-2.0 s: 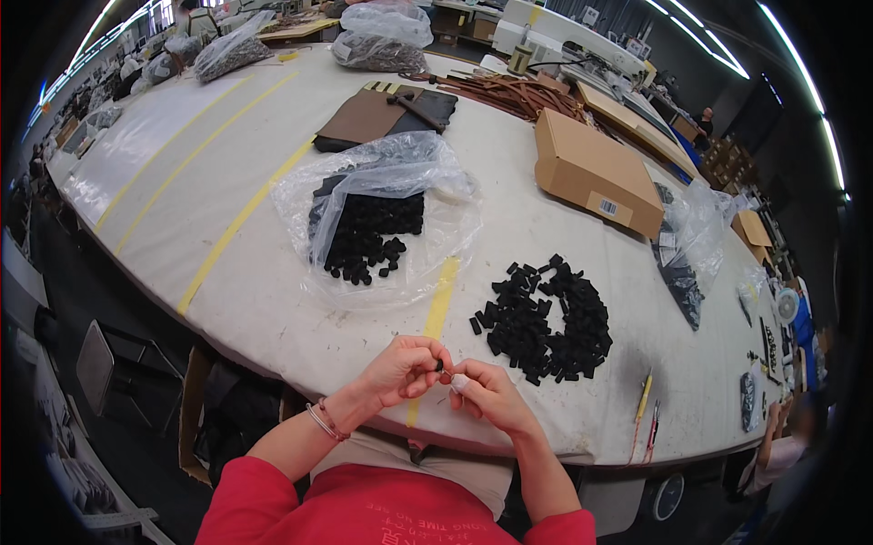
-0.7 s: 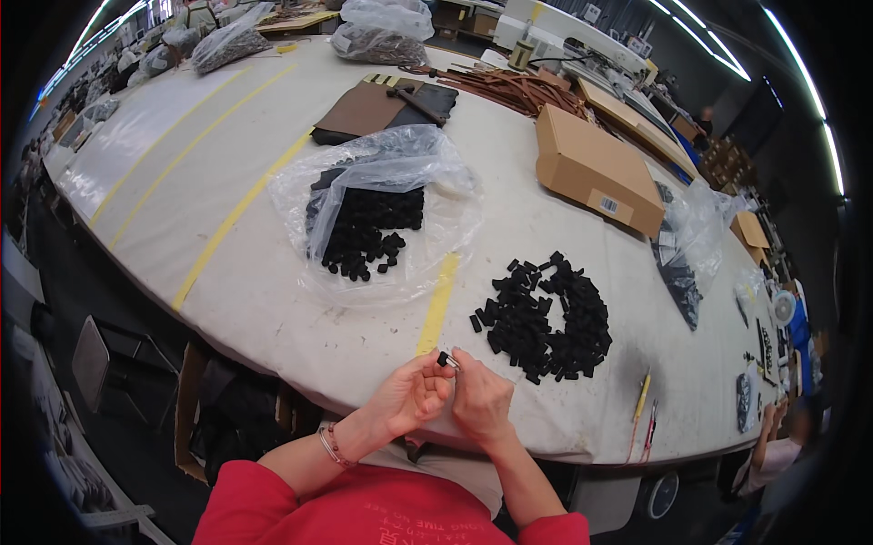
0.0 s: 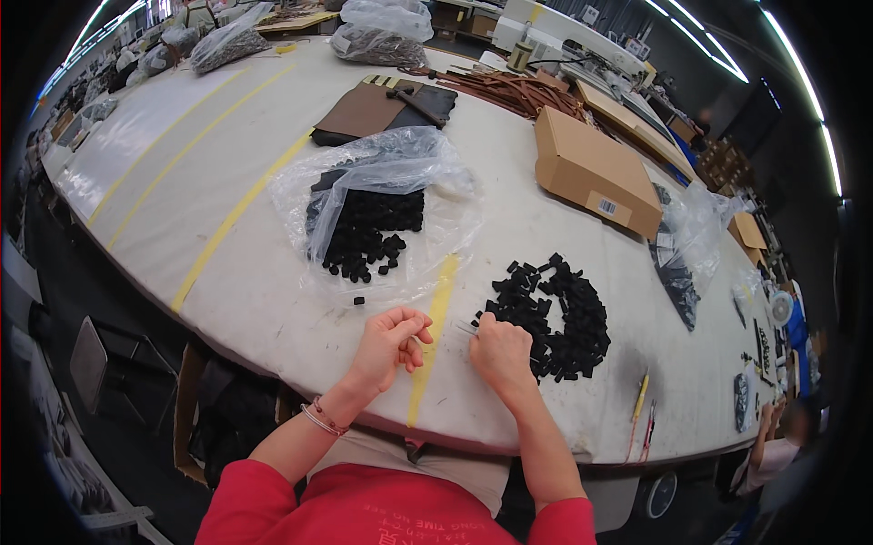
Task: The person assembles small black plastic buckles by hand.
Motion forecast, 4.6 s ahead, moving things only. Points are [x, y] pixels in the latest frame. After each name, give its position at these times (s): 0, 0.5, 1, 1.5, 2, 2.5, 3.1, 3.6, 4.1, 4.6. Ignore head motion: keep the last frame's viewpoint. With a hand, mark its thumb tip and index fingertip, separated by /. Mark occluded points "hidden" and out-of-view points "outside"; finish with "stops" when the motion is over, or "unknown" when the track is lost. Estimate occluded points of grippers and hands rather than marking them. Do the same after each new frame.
metal tweezers: [469, 331] [481, 345] [477, 350] [461, 380] [486, 369] [479, 375] [472, 361] [453, 360] [447, 374] [455, 350]
small black buckle loop: [476, 323] [451, 351] [456, 351] [455, 368] [459, 369] [457, 387] [448, 367] [442, 351] [438, 367] [450, 338]
left hand: [416, 318]/[426, 322] [446, 344]/[452, 341] [448, 352]/[452, 355] [452, 350]/[451, 358] [455, 370]/[455, 370] [450, 385]/[451, 384] [446, 368]/[448, 366] [434, 350]/[446, 346] [432, 364]/[444, 363] [447, 360]/[455, 354]
right hand: [483, 334]/[489, 335] [464, 347]/[461, 351] [461, 358]/[460, 357] [459, 364]/[465, 361] [467, 363]/[465, 357] [465, 387]/[464, 377] [455, 363]/[461, 363] [457, 362]/[449, 366] [458, 378]/[447, 378] [460, 351]/[456, 351]

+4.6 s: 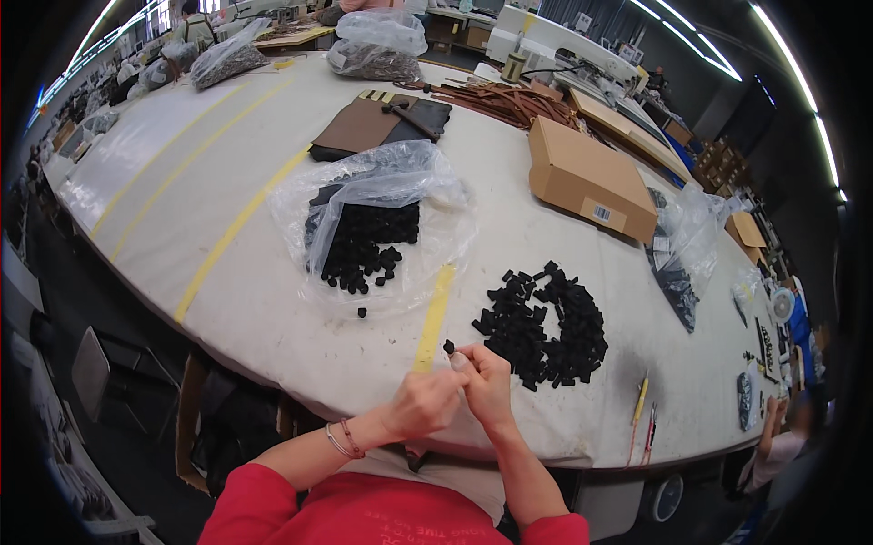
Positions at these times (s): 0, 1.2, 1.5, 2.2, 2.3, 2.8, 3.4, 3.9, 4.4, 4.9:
metal tweezers: [454, 358] [480, 385] [487, 395] [487, 333] [494, 332] [504, 366] [487, 395] [482, 375] [469, 386] [483, 404]
small black buckle loop: hidden [478, 324] [478, 324] [495, 338] [497, 340] [479, 353] [460, 377] [466, 360] [464, 374] [467, 386]
left hand: [446, 367]/[453, 361] [368, 318]/[364, 319] [377, 297]/[376, 292] [401, 345]/[409, 321] [416, 359]/[415, 326] [433, 377]/[427, 344] [458, 369]/[459, 370] [456, 364]/[455, 370] [460, 366]/[456, 373] [463, 388]/[462, 390]
right hand: [458, 359]/[454, 359] [467, 385]/[470, 375] [475, 390]/[477, 380] [490, 335]/[494, 330] [494, 342]/[499, 337] [482, 362]/[481, 353] [468, 381]/[464, 376] [469, 367]/[473, 366] [466, 378]/[469, 372] [471, 383]/[471, 376]

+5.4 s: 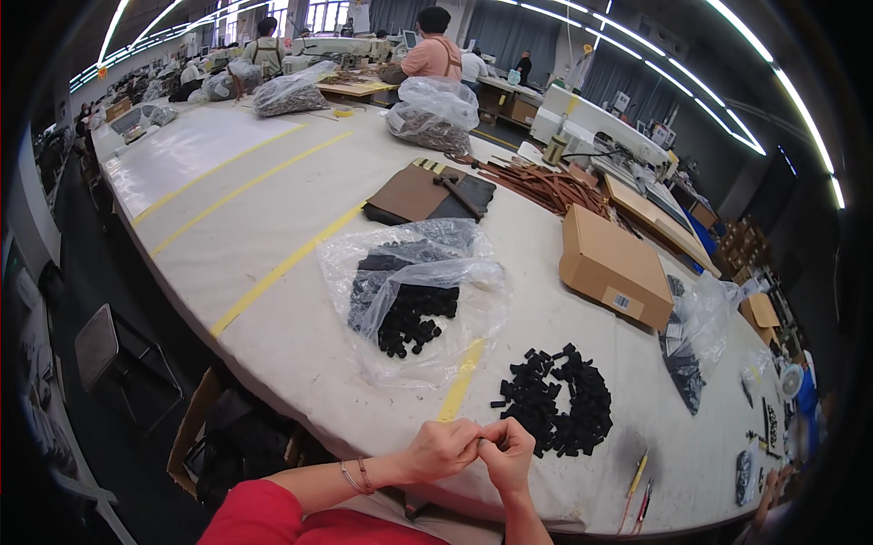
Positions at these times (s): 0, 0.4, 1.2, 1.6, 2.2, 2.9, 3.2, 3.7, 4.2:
metal tweezers: [501, 444] [485, 433] [479, 435] [474, 434] [470, 449] [480, 434] [472, 435] [489, 449] [485, 404]
left hand: [475, 439]/[474, 437] [463, 417]/[469, 413] [455, 426]/[464, 420] [457, 423]/[466, 417] [457, 440]/[467, 438] [458, 420]/[469, 438] [455, 426]/[467, 440] [449, 415]/[456, 427] [430, 376]/[444, 381]
right hand: [474, 441]/[483, 440] [479, 436]/[473, 445] [477, 438]/[477, 439] [476, 440]/[468, 436] [475, 455]/[463, 457] [479, 439]/[479, 421] [479, 440]/[476, 423] [471, 436]/[467, 429] [502, 407]/[504, 404]

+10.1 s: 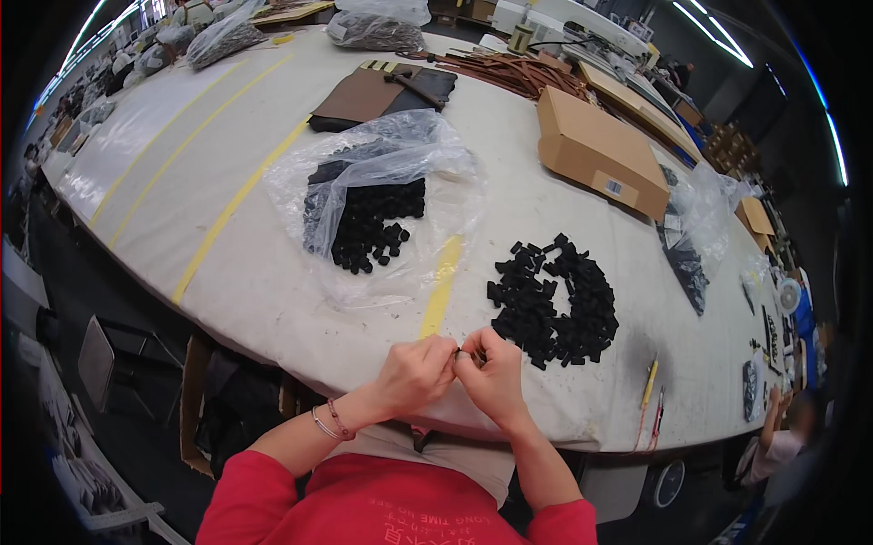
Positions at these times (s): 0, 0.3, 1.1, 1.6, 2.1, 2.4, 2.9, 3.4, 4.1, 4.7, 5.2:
metal tweezers: [479, 357] [483, 349] [453, 360] [456, 374] [460, 356] [456, 356] [452, 355] [466, 353] [501, 333] [497, 349] [487, 350]
small black buckle loop: [457, 353] [446, 340] [437, 349] [439, 363] [447, 346] [444, 347] [442, 349] [448, 344] hidden hidden hidden
left hand: [449, 352]/[450, 351] [441, 340]/[443, 333] [430, 350]/[437, 341] [432, 361]/[444, 358] [442, 349]/[456, 348] [434, 342]/[446, 336] [434, 347]/[443, 340] [437, 338]/[448, 359] [407, 296]/[425, 303] [458, 346]/[463, 349] [450, 343]/[458, 343]
right hand: [455, 356]/[463, 357] [465, 356]/[469, 354] [465, 365]/[455, 358] [463, 378]/[452, 371] [462, 367]/[458, 366] [461, 359]/[457, 351] [458, 362]/[451, 355] [467, 356]/[469, 342] [510, 340]/[514, 332] [479, 358]/[474, 355] [465, 353]/[467, 355]

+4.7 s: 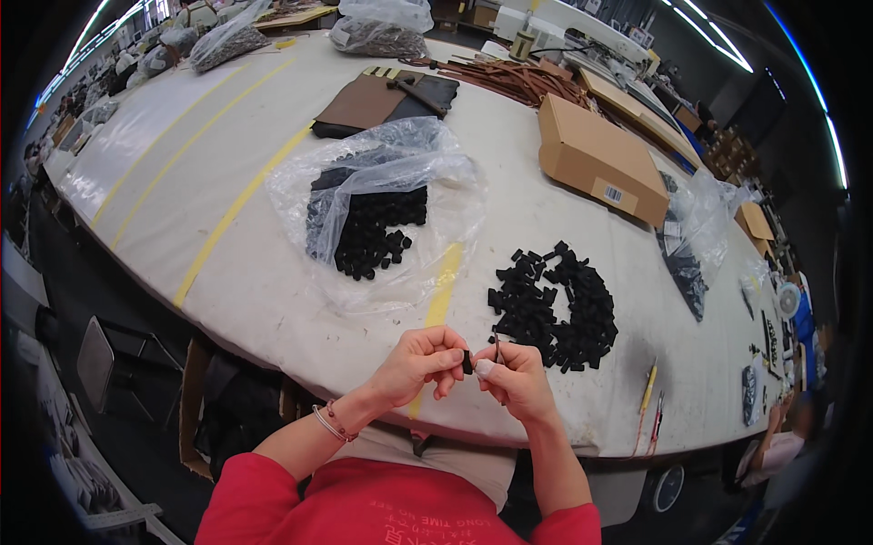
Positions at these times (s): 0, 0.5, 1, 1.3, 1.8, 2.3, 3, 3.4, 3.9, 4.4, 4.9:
metal tweezers: [496, 354] [487, 355] [486, 355] [486, 359] [472, 374] [488, 368] [488, 364] [487, 370] [468, 356] [462, 374] [468, 353]
small black buckle loop: [467, 361] [461, 348] [457, 356] [463, 356] [465, 361] [453, 366] [463, 377] [462, 387] [451, 352] [451, 363] [461, 345]
left hand: [458, 351]/[463, 353] [450, 348]/[458, 348] [449, 353]/[452, 349] [454, 365]/[451, 367] [461, 356]/[460, 368] [450, 366]/[447, 368] [457, 374]/[456, 372] [455, 382]/[454, 383] [446, 349]/[448, 348] [446, 366]/[456, 362] [447, 351]/[456, 343]
right hand: [478, 363]/[474, 360] [465, 358]/[467, 360] [465, 364]/[463, 363] [471, 363]/[472, 362] [467, 370]/[475, 363] [459, 370]/[462, 362] [469, 376]/[467, 367] [468, 384]/[472, 379] [469, 367]/[470, 362] [469, 379]/[463, 377] [473, 353]/[474, 351]

